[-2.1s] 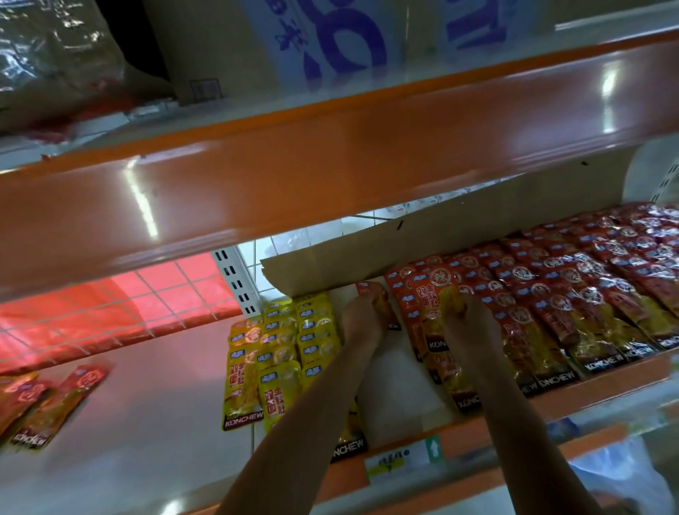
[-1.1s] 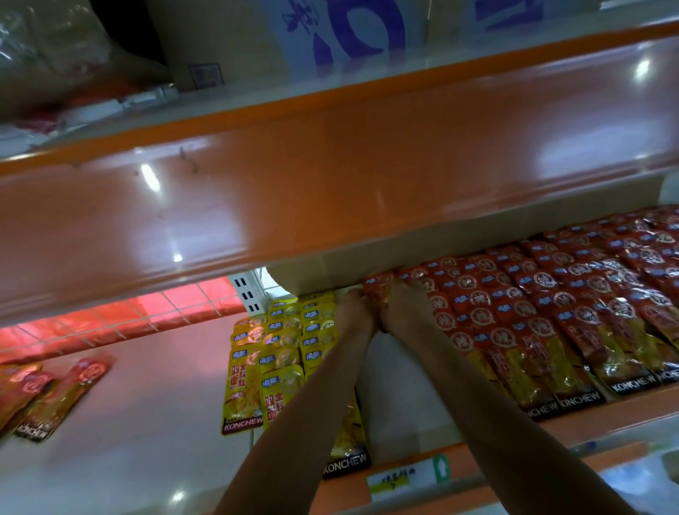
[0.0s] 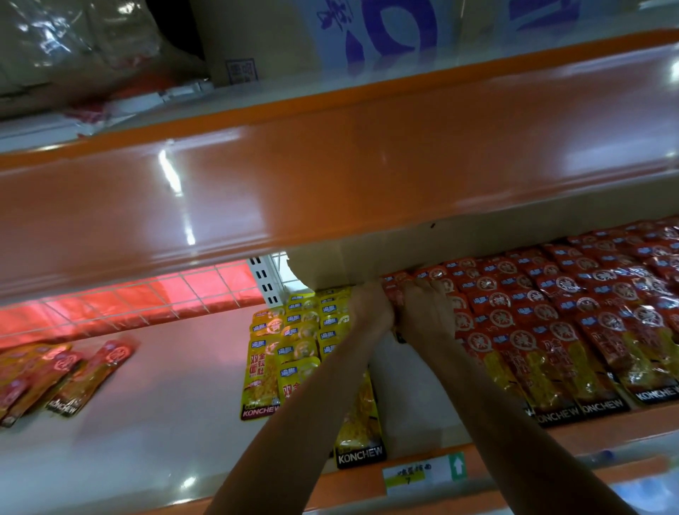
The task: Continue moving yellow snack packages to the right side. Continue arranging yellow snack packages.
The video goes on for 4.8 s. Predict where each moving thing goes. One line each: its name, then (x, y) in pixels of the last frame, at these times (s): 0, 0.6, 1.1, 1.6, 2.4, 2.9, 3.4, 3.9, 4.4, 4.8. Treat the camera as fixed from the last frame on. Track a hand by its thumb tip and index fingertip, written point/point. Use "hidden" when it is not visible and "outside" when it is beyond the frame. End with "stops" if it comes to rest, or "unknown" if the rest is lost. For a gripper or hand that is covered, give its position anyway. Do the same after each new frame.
red snack packet: (40, 387) (40, 387) (40, 387) (42, 384) (171, 346) (330, 307) (407, 317) (407, 323) (406, 325) hidden
red snack packet: (91, 377) (91, 377) (91, 377) (91, 371) (192, 345) (363, 308) (467, 319) (440, 332) (426, 347) (410, 343)
left hand: (380, 290)/(384, 291) (221, 312)/(220, 297) (55, 371)/(54, 362) (24, 391)/outside (172, 318)/(166, 322) (327, 293)/(324, 282) (397, 305)/(398, 303) (391, 310)/(386, 308) (398, 314)/(397, 320) (387, 306)/(389, 303)
right hand: (398, 308)/(402, 293) (229, 330)/(226, 312) (91, 383)/(92, 359) (75, 385)/(87, 366) (191, 335)/(211, 307) (353, 294)/(379, 269) (461, 309)/(488, 281) (433, 319)/(453, 282) (418, 336)/(428, 316) (392, 320)/(392, 301)

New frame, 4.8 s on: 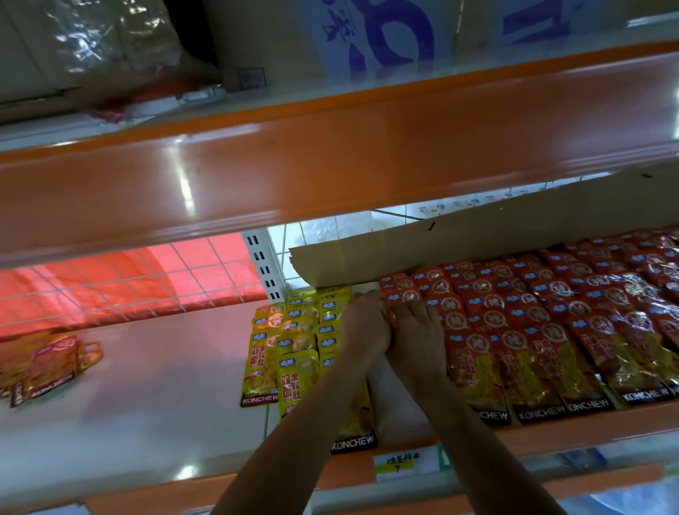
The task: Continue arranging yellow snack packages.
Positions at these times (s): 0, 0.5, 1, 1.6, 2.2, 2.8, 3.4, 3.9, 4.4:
red snack packet: hidden hidden hidden outside outside outside outside (112, 352) (272, 332)
red snack packet: (51, 363) (51, 363) (51, 363) (51, 361) (78, 371) (93, 383) (102, 387) (167, 350) (299, 309)
left hand: (383, 303)/(386, 300) (244, 313)/(245, 297) (81, 366)/(80, 352) outside outside outside outside (111, 367)/(106, 363) (273, 328)/(274, 319)
right hand: (387, 316)/(389, 299) (251, 328)/(254, 318) (97, 375)/(102, 352) (19, 376)/(31, 355) (55, 383)/(80, 353) (71, 399)/(97, 360) (79, 405)/(104, 363) (138, 357)/(169, 332) (296, 298)/(298, 288)

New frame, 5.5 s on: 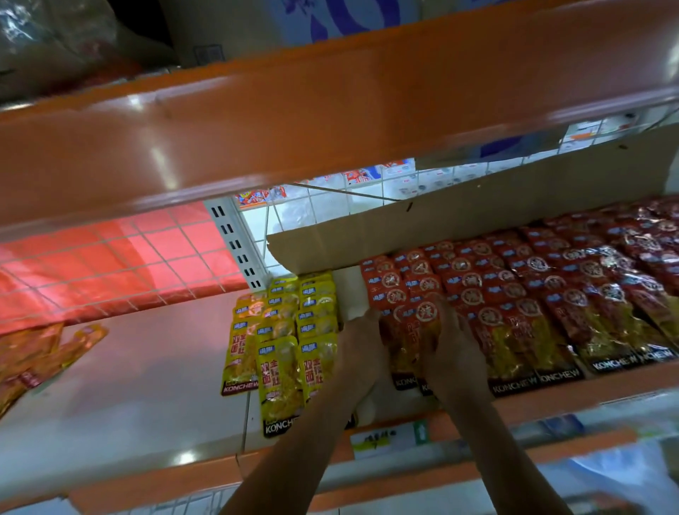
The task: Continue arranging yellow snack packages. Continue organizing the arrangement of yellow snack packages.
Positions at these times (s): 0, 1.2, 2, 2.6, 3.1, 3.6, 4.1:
red snack packet: hidden hidden hidden outside outside outside (21, 394)
yellow snack packet: (66, 355) (66, 355) (66, 355) (66, 355) (64, 348) (65, 358) (36, 376)
left hand: (387, 331)/(382, 317) (277, 329)/(276, 309) outside outside outside outside (19, 375)/(18, 372)
right hand: (429, 331)/(441, 306) (296, 360)/(293, 333) outside outside (10, 378)/(43, 347) (59, 376)/(76, 349) (43, 382)/(31, 360)

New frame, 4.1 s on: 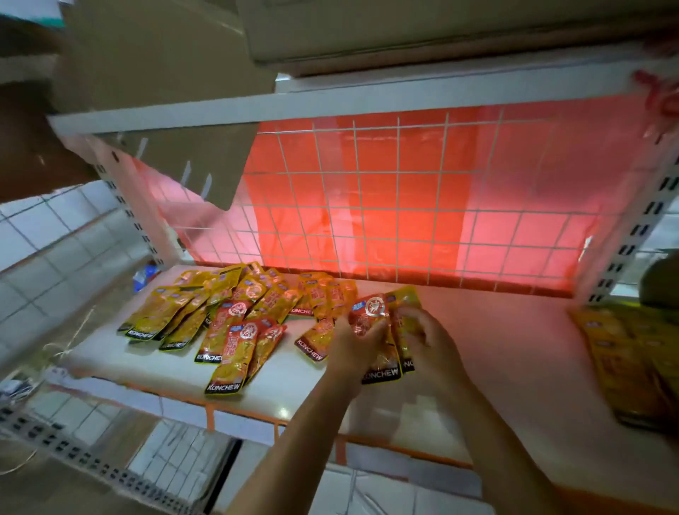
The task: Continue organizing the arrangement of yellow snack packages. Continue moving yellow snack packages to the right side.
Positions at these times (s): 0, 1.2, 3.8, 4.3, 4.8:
red snack packet: (375, 338) outside outside hidden hidden
yellow snack packet: (405, 327) (616, 399) (660, 416) stops
left hand: (386, 320)/(366, 314) (617, 364)/(595, 345) outside (626, 402)/(605, 369) (364, 357)/(354, 335)
right hand: (404, 334)/(394, 309) outside outside (666, 405)/(642, 373) (391, 352)/(386, 334)

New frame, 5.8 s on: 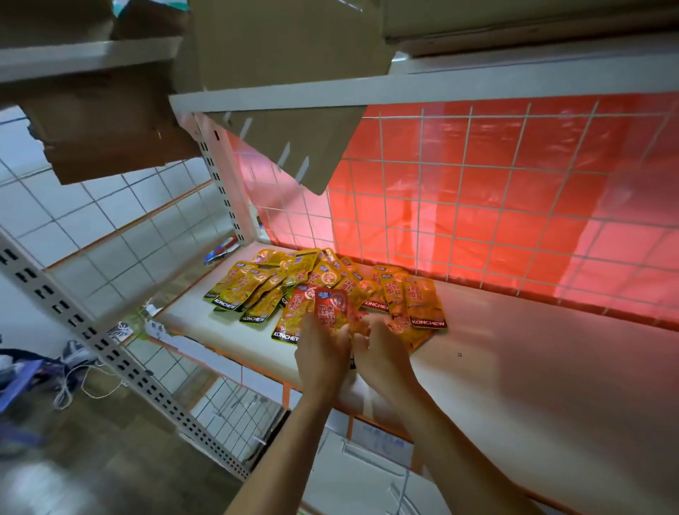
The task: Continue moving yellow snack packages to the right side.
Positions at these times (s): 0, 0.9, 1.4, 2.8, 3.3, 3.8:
red snack packet: (331, 316) outside hidden hidden hidden hidden
red snack packet: (359, 329) outside hidden hidden hidden hidden
left hand: (346, 323)/(318, 316) outside unknown
right hand: (358, 328)/(361, 318) outside unknown

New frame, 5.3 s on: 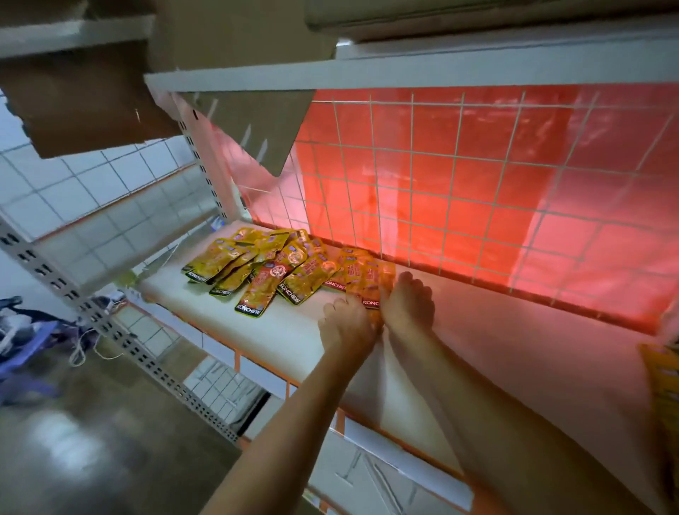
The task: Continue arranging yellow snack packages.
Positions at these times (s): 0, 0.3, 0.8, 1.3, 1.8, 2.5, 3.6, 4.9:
red snack packet: (371, 317) (363, 320) (387, 320) (609, 386) outside outside hidden hidden
yellow snack packet: (386, 280) (382, 278) (432, 298) (669, 391) outside outside outside outside
left hand: (376, 316)/(348, 303) (376, 303)/(353, 305) (390, 312)/(368, 303) (560, 362)/(559, 355) (659, 417)/(654, 406) (621, 419)/(622, 415) outside outside
right hand: (383, 284)/(402, 283) (374, 286)/(405, 275) (430, 309)/(445, 305) (674, 407)/(667, 379) outside outside outside outside

